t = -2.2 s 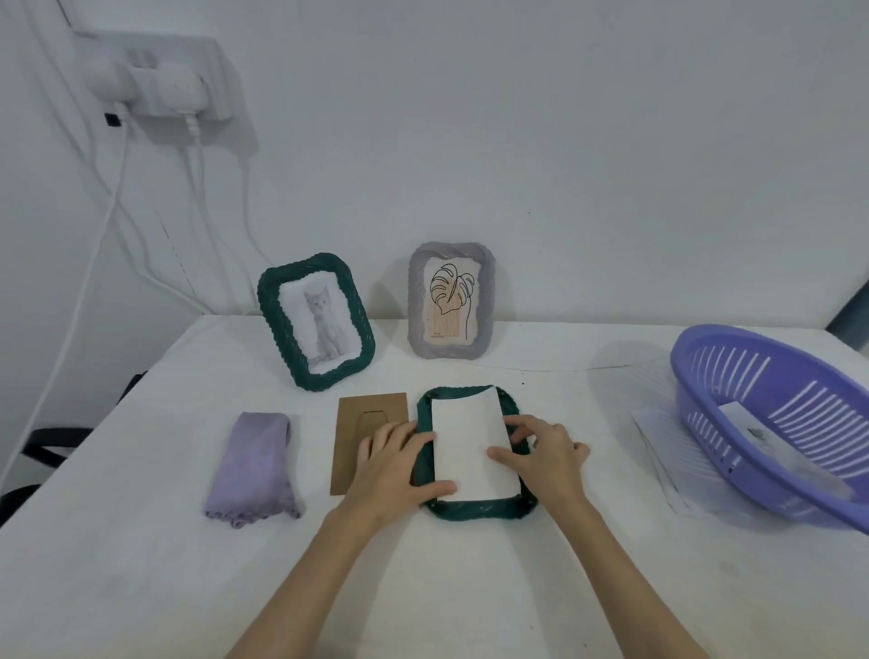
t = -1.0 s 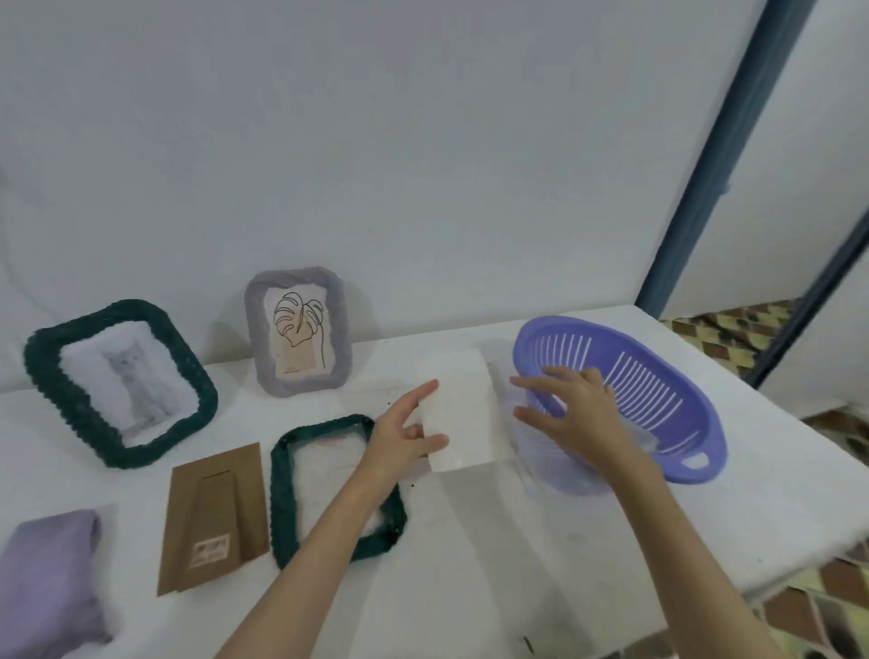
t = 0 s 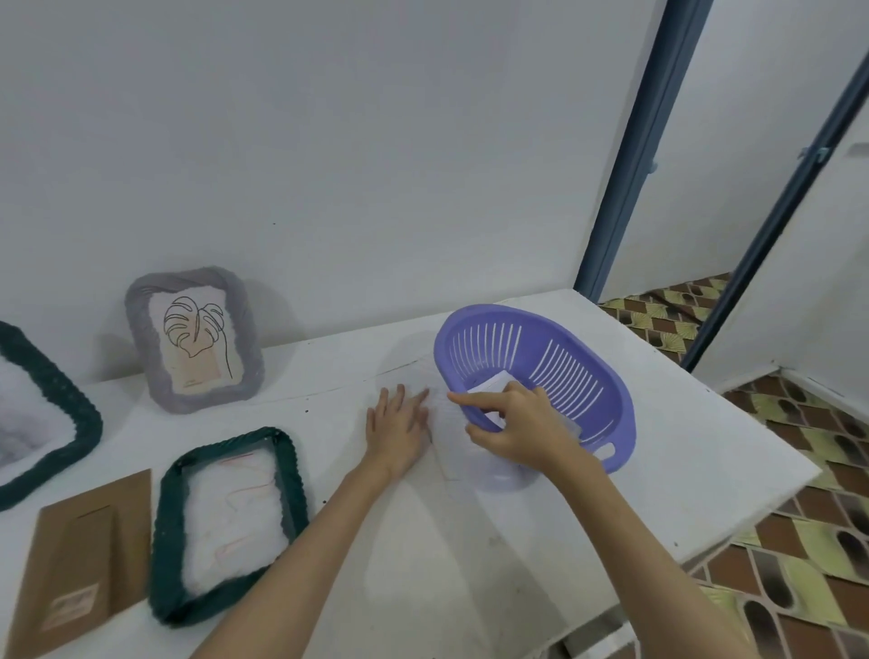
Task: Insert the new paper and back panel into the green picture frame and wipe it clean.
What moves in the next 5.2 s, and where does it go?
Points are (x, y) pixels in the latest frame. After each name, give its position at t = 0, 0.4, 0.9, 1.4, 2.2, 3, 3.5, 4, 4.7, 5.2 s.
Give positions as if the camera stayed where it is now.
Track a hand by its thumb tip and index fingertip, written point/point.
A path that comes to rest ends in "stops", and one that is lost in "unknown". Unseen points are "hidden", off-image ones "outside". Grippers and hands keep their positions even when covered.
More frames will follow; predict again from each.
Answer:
white paper with gray printed picture: (505, 398) (515, 409) (521, 394) (468, 373) (257, 421) (232, 515) (238, 516) (240, 512) (242, 510) (238, 499)
left hand: (424, 405)/(424, 382) (494, 405)/(458, 358) (496, 413)/(459, 358) (451, 347)/(411, 322) (238, 435)/(229, 401) (197, 547)/(191, 493) (210, 539)/(193, 498) (212, 535)/(190, 492) (194, 535)/(187, 493) (184, 517)/(180, 475)
right hand: (460, 421)/(445, 387) (524, 421)/(533, 362) (539, 390)/(541, 358) (498, 347)/(468, 359) (307, 452)/(291, 395) (276, 533)/(265, 464) (276, 498)/(278, 455) (291, 491)/(285, 460) (274, 494)/(270, 476) (273, 483)/(274, 469)

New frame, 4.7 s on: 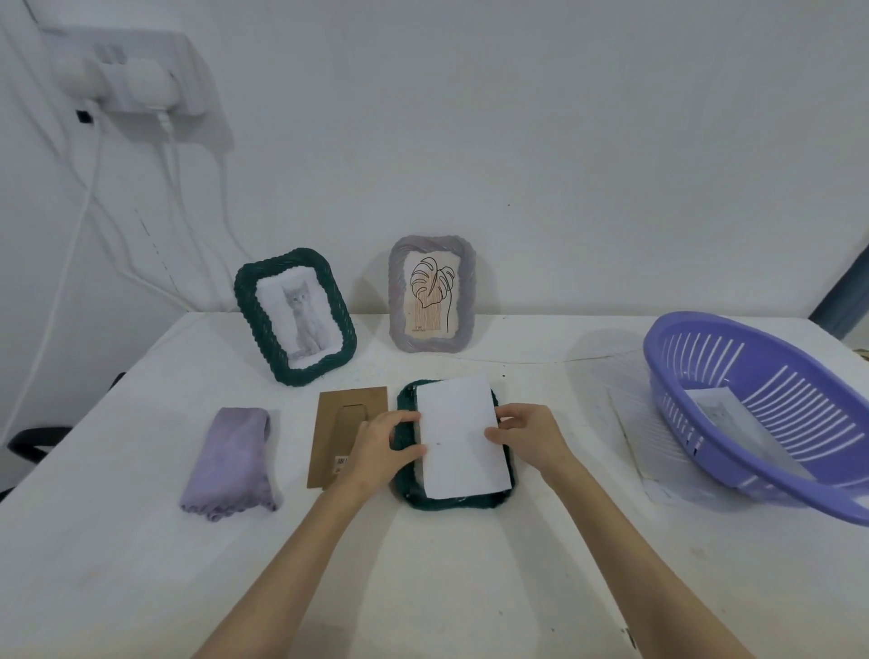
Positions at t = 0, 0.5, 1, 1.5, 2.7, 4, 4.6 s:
brown cardboard back panel: (349, 436) (349, 436) (349, 436) (349, 436) (349, 436) (355, 434) (407, 388)
left hand: (425, 445)/(420, 411) (421, 428)/(419, 395) (421, 445)/(416, 402) (421, 453)/(417, 414) (431, 439)/(425, 407) (377, 442)/(332, 418) (420, 402)/(388, 370)
right hand: (487, 433)/(484, 418) (487, 425)/(488, 413) (479, 431)/(482, 418) (478, 439)/(477, 407) (476, 436)/(480, 413) (468, 439)/(480, 407) (448, 403)/(444, 363)

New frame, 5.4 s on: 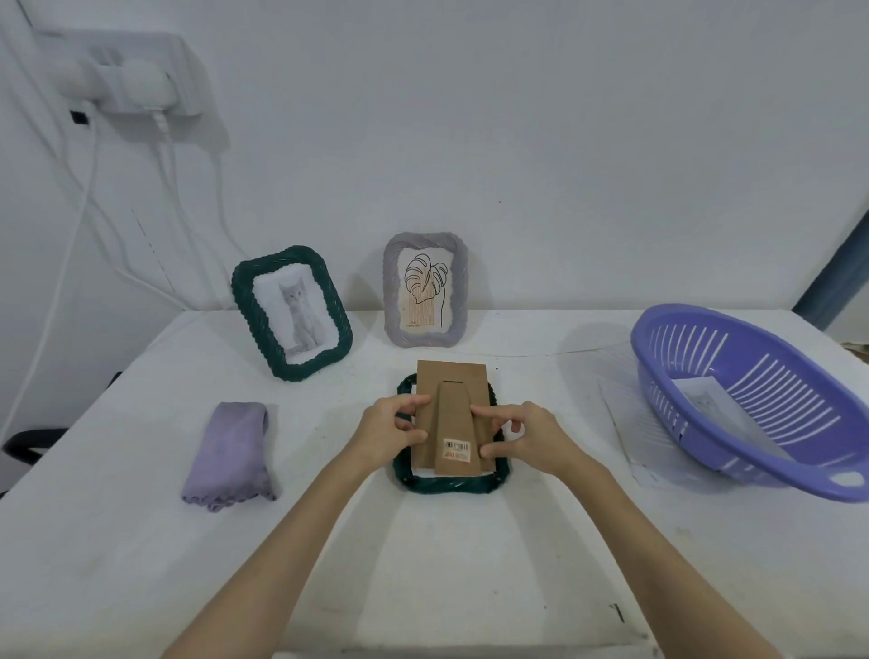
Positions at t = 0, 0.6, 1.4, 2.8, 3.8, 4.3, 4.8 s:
left hand: (423, 434)/(426, 393) (423, 440)/(418, 401) (421, 445)/(419, 410) (446, 427)/(422, 397) (456, 435)/(440, 392) (459, 433)/(440, 395) (448, 411)/(438, 388)
right hand: (477, 450)/(470, 402) (476, 454)/(475, 409) (474, 457)/(475, 414) (468, 420)/(469, 396) (469, 396)/(471, 381) (473, 390)/(475, 380) (445, 412)/(454, 389)

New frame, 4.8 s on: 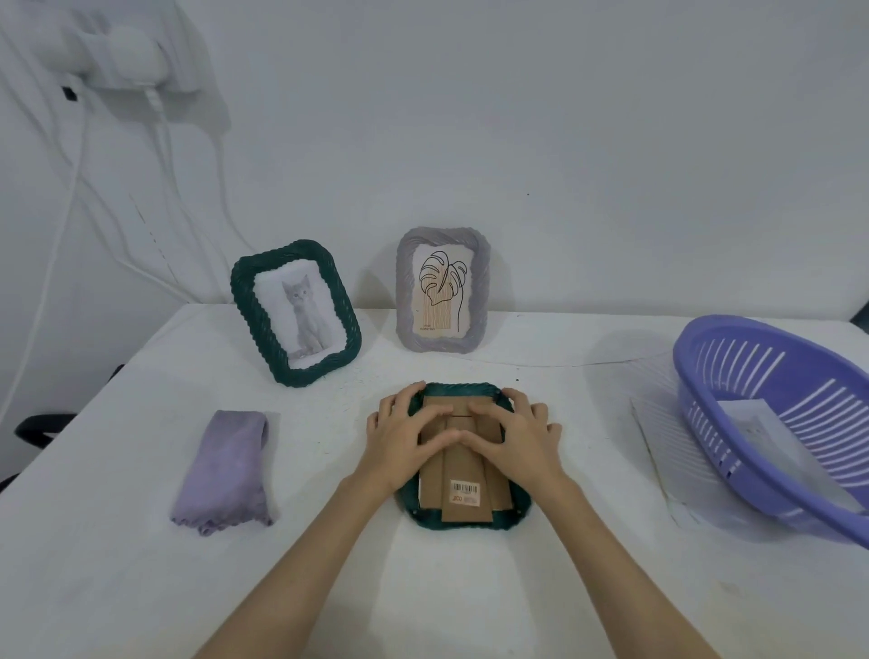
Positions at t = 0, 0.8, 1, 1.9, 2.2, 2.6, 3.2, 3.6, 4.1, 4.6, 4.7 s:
green picture frame: (463, 455) (463, 455) (463, 455) (463, 455) (463, 455) (463, 455) (463, 455) (463, 455) (461, 456) (462, 437) (455, 427)
brown cardboard back panel: (463, 457) (463, 457) (463, 457) (463, 457) (463, 457) (463, 457) (463, 457) (463, 457) (463, 457) (462, 437) (457, 427)
left hand: (463, 432)/(452, 402) (430, 400)/(430, 383) (429, 404)/(428, 394) (486, 488)/(465, 428) (478, 482)/(465, 428) (477, 482)/(466, 431) (430, 518)/(433, 463) (431, 509)/(433, 469) (431, 499)/(428, 455) (448, 479)/(420, 400) (442, 463)/(429, 383)
right hand: (459, 430)/(469, 403) (458, 430)/(468, 403) (459, 431)/(468, 403) (501, 509)/(496, 487) (497, 513)/(499, 491) (495, 496)/(499, 483) (469, 492)/(474, 454) (469, 491)/(474, 454) (466, 493)/(473, 454) (474, 466)/(505, 406) (473, 451)/(497, 398)

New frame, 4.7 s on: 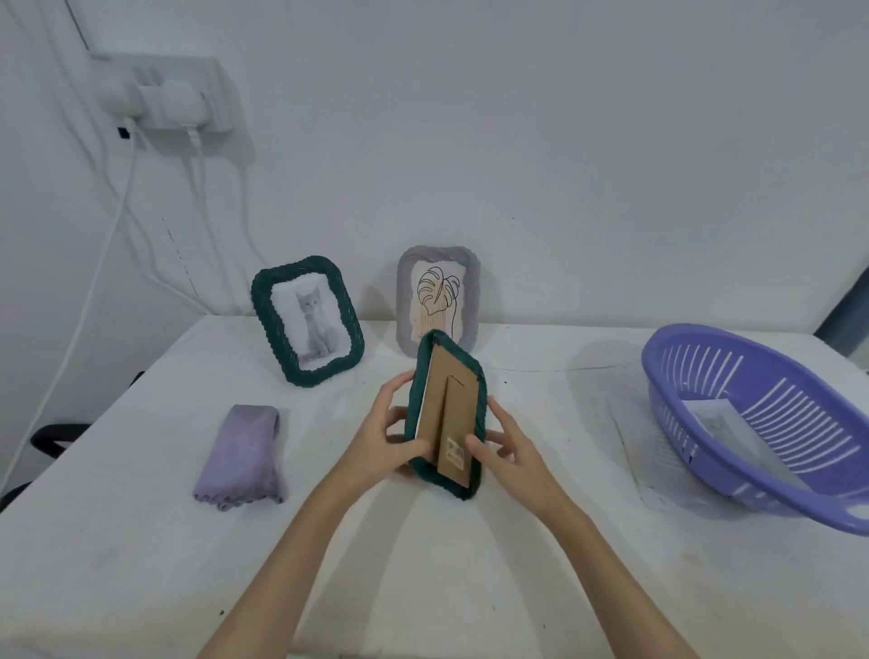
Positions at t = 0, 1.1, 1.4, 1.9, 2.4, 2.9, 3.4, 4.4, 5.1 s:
green picture frame: (447, 414) (462, 429) (457, 455) stops
white paper with gray printed picture: hidden (461, 424) (457, 449) stops
lilac cloth: (242, 457) (242, 457) (242, 457) (242, 457) (273, 450) (464, 428) (470, 449) (475, 466) (465, 450)
left hand: (434, 442)/(424, 373) (451, 431)/(425, 374) (448, 454)/(426, 397) (326, 410)/(329, 391) (268, 433)/(279, 411) (455, 416)/(459, 383) (444, 489)/(422, 406) (443, 520)/(416, 411) (441, 519)/(416, 412)
right hand: (461, 434)/(484, 392) (501, 387)/(485, 361) (467, 459)/(485, 395) (476, 466)/(485, 409) (474, 466)/(488, 406) (477, 417)/(497, 364) (456, 454)/(467, 430) (467, 474)/(459, 461) (459, 456)/(450, 454)

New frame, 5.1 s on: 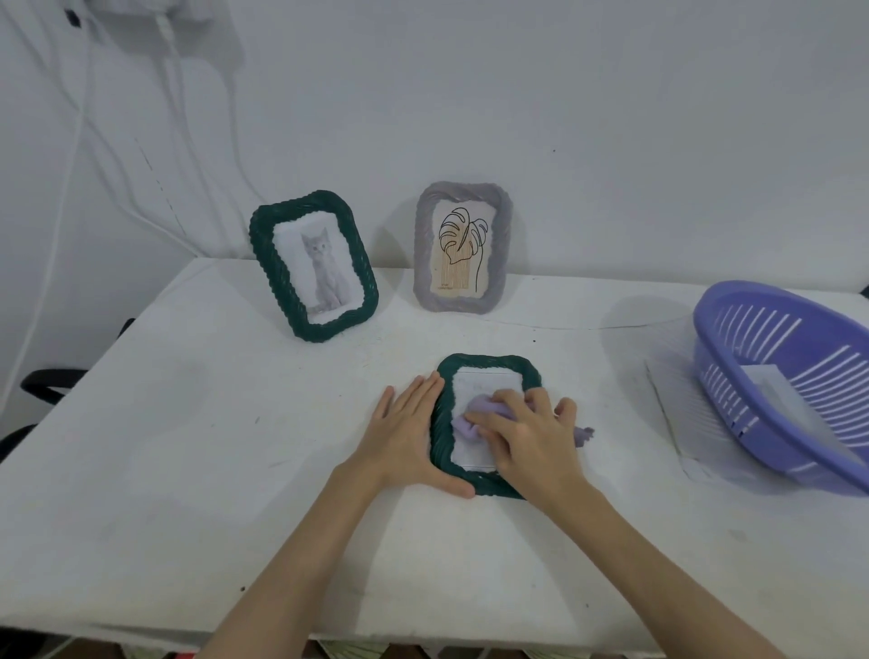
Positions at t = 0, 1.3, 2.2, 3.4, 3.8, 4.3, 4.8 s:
lilac cloth: (500, 419) (542, 428) (556, 441) (538, 431) (523, 398) (491, 405) (491, 413)
right hand: (491, 424)/(479, 420) (522, 434)/(521, 440) (537, 425)/(535, 437) (514, 437)/(517, 409) (498, 386)/(498, 385) (471, 392)/(462, 378) (469, 411)/(456, 395)

